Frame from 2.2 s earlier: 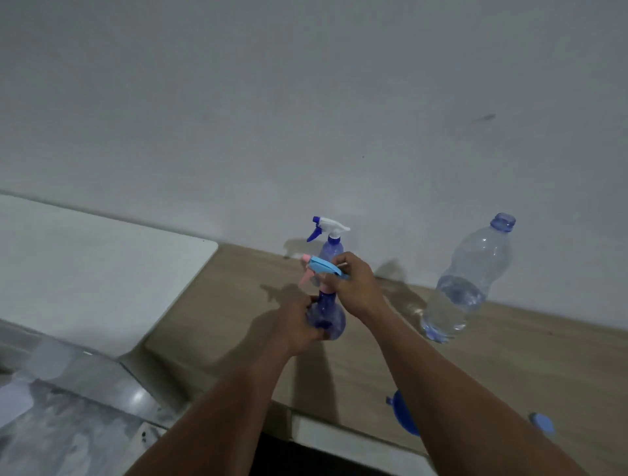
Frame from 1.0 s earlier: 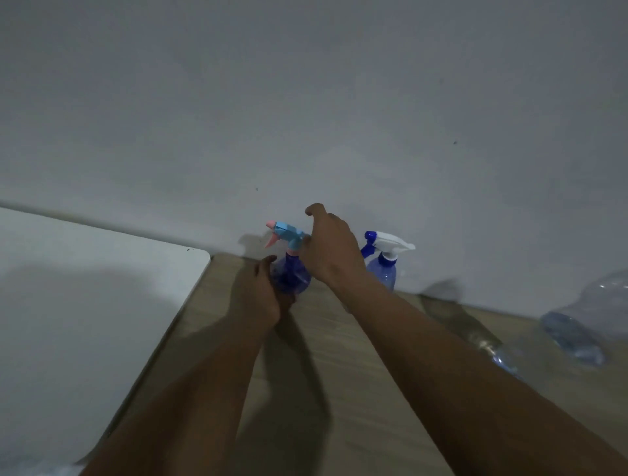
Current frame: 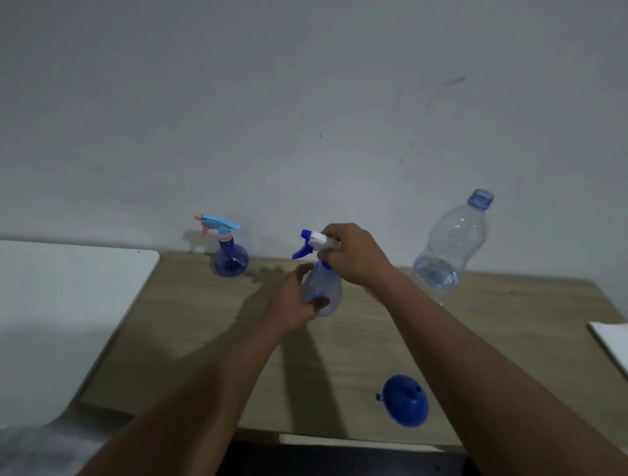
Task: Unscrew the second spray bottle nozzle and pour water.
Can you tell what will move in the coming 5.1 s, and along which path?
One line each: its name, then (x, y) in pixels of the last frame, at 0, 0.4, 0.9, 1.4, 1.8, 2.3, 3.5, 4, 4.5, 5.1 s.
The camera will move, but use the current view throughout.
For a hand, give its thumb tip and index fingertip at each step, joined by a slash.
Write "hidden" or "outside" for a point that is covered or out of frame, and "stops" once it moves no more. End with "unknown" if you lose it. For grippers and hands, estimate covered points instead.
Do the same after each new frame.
tall translucent blue spray bottle: (322, 291) (351, 339) (350, 348) (348, 350) (347, 347) (351, 349) (353, 355) (357, 350) stops
white and blue spray nozzle with tube: (318, 241) (357, 294) (361, 312) (365, 320) (375, 327) (385, 329) (405, 327) (492, 269) (470, 348) (456, 370)
left hand: (331, 300)/(316, 270) (357, 353)/(347, 318) (360, 363)/(351, 333) (353, 361)/(354, 336) (357, 366)/(359, 332) (357, 365)/(355, 330) (361, 364)/(349, 337) (372, 372)/(361, 332) (363, 373)/(356, 330) (364, 368)/(358, 327)
right hand: (325, 252)/(321, 249) (351, 311)/(365, 300) (356, 323)/(363, 315) (361, 329)/(361, 311) (364, 334)/(366, 309) (364, 335)/(370, 320) (361, 331)/(375, 289) (403, 258)/(438, 210) (424, 332)/(430, 313) (427, 361)/(431, 346)

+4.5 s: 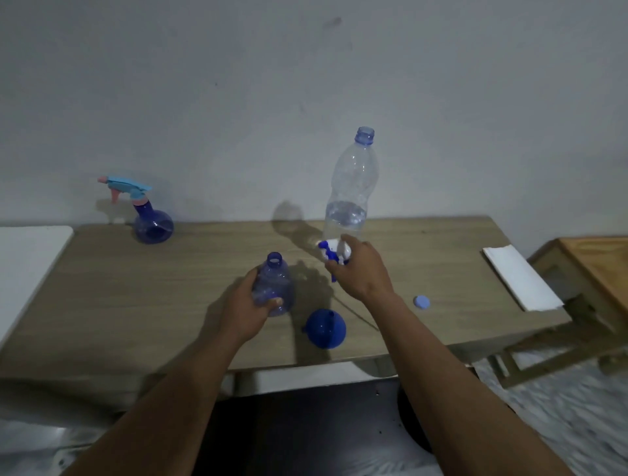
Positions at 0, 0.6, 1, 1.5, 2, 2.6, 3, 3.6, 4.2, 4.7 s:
white and blue spray nozzle with tube: (335, 250) (342, 283) (348, 283) stops
blue plastic funnel: (325, 328) (325, 328) (318, 328) (320, 259) (278, 228) (273, 242) stops
large clear plastic water bottle: (350, 191) (350, 191) (350, 191) (350, 191) (350, 191) (350, 191) (350, 191) (350, 191) (345, 194) (341, 182)
left hand: (280, 306)/(271, 270) (281, 302)/(273, 267) (284, 303)/(271, 266) (282, 302)/(270, 268) (280, 303)/(266, 267) (276, 303)/(267, 269) (280, 301)/(265, 270) (298, 254)/(238, 219) (295, 254)/(258, 221) (296, 255)/(263, 222)
right hand: (327, 261)/(335, 245) (342, 292)/(347, 280) (315, 340)/(323, 315) (310, 265)/(319, 237) (274, 250)/(295, 208) (270, 268)/(289, 222) (263, 263)/(288, 220) (338, 188)/(386, 160) (338, 174)/(367, 139) (313, 172)/(319, 120)

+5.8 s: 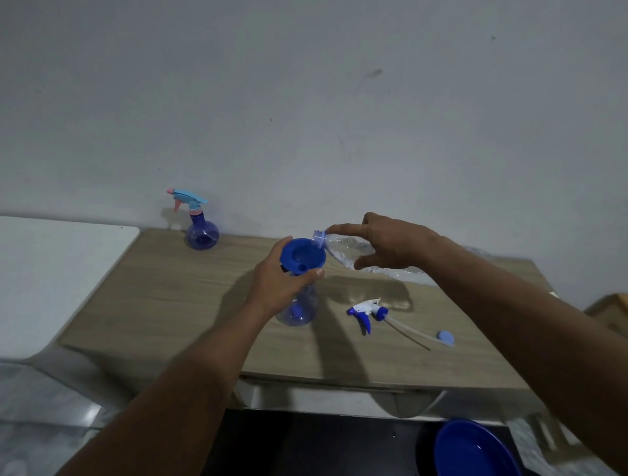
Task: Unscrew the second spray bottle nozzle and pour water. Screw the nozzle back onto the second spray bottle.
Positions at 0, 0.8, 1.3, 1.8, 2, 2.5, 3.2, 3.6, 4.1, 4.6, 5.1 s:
tall translucent blue spray bottle: (298, 305) (298, 306) (298, 305) (300, 302) (301, 301) (302, 300) (300, 300) (302, 300) (302, 295) stops
blue plastic funnel: (302, 256) (302, 256) (302, 256) (303, 255) (302, 256) (302, 255) (298, 251) (294, 252) (319, 242) (335, 322) (325, 343)
large clear plastic water bottle: (402, 261) (414, 255) (417, 253) (381, 232) (370, 217) (361, 230) (360, 224) stops
left hand: (323, 271)/(298, 239) (322, 271)/(297, 237) (323, 272)/(298, 238) (322, 273)/(299, 241) (323, 273)/(299, 239) (322, 272)/(296, 238) (306, 299)/(290, 275) (306, 295)/(294, 281) (308, 297)/(300, 273) stops
right hand: (354, 262)/(328, 222) (359, 265)/(330, 229) (361, 263)/(332, 228) (356, 222)/(356, 176) (358, 204)/(378, 162) (352, 215)/(377, 181) (287, 257)/(308, 211) (283, 276)/(299, 241) (307, 259)/(313, 218) (320, 337)/(337, 309) (323, 342)/(338, 314)

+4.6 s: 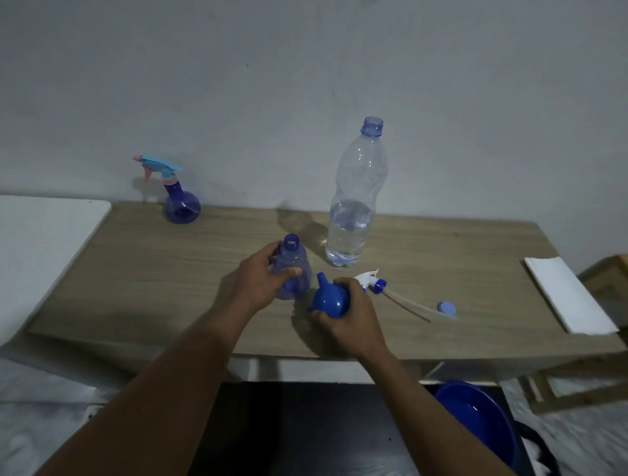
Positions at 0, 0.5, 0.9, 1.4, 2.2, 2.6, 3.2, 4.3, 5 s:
white and blue spray nozzle with tube: (368, 281) (368, 281) (358, 281) (363, 279) (298, 129) (292, 118) (274, 221) (284, 217) (292, 214)
blue plastic funnel: (330, 298) (319, 320) stops
right hand: (314, 316)/(332, 285) (318, 321)/(333, 289) (362, 286)/(360, 264) (366, 291)/(366, 273) (298, 153)/(314, 135) (293, 141)/(310, 122) (280, 236)/(286, 225) (282, 243)/(291, 236) (289, 239)/(288, 240)

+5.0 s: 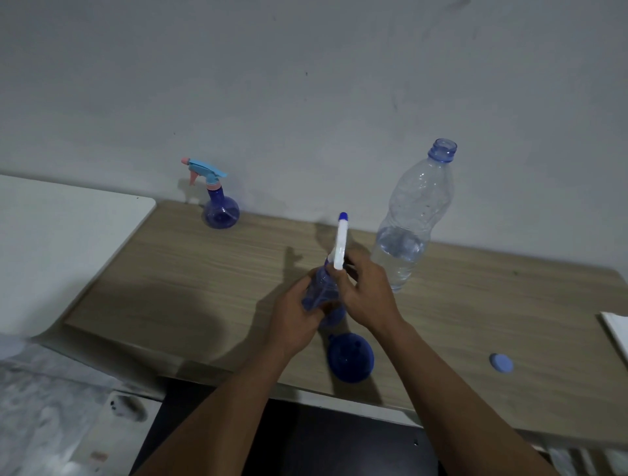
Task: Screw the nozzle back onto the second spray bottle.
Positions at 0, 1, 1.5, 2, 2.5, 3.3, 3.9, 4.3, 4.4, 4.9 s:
tall translucent blue spray bottle: (325, 295) (322, 295) (319, 296) (320, 296) (320, 294) (318, 292) (310, 300) (316, 393) (321, 420) (344, 446)
white and blue spray nozzle with tube: (341, 241) (341, 249) (340, 248) (340, 248) (339, 247) (336, 245) (328, 238) (278, 287) (267, 314) (276, 344)
left hand: (328, 305)/(328, 275) (323, 310)/(327, 276) (325, 310)/(326, 278) (325, 310)/(326, 278) (331, 308)/(325, 272) (329, 305)/(325, 281) (306, 311)/(291, 286) (208, 325)/(188, 300) (200, 339)/(178, 313) (175, 388)/(152, 359)
right hand: (332, 265)/(329, 265) (323, 270)/(338, 262) (318, 268)/(339, 263) (316, 269)/(341, 264) (324, 268)/(332, 262) (330, 264)/(324, 262) (307, 249)/(319, 231) (267, 308)/(269, 304) (261, 336)/(260, 329) (245, 366)/(267, 353)

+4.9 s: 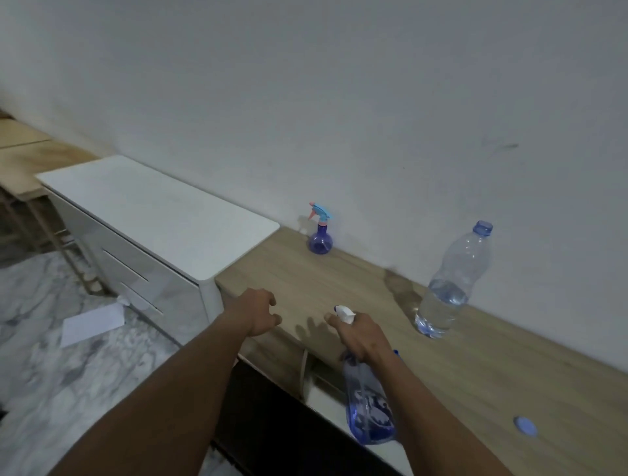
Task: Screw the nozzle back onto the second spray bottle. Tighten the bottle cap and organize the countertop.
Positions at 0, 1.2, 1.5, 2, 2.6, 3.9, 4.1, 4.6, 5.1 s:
tall translucent blue spray bottle: (369, 402) (356, 260) (358, 252) stops
white and blue spray nozzle with tube: (344, 314) (361, 224) (362, 220) stops
small light blue bottle cap: (525, 426) (525, 426) (525, 426) (525, 426) (525, 426) (523, 270) (503, 226) (485, 226) (485, 226)
left hand: (284, 316)/(273, 301) (353, 251)/(355, 253) (355, 242)/(357, 240) (353, 251)/(352, 247) (397, 273)/(401, 258) (464, 293)/(451, 267) (457, 292)/(449, 267) (455, 292)/(452, 269) (461, 285)/(456, 266)
right hand: (327, 312)/(335, 322) (367, 232)/(366, 229) (368, 228)/(366, 223) (370, 232)/(382, 223) (403, 291)/(420, 296) (520, 268)/(519, 263) (508, 228)/(501, 224) (487, 224)/(484, 222) (485, 220)/(489, 222)

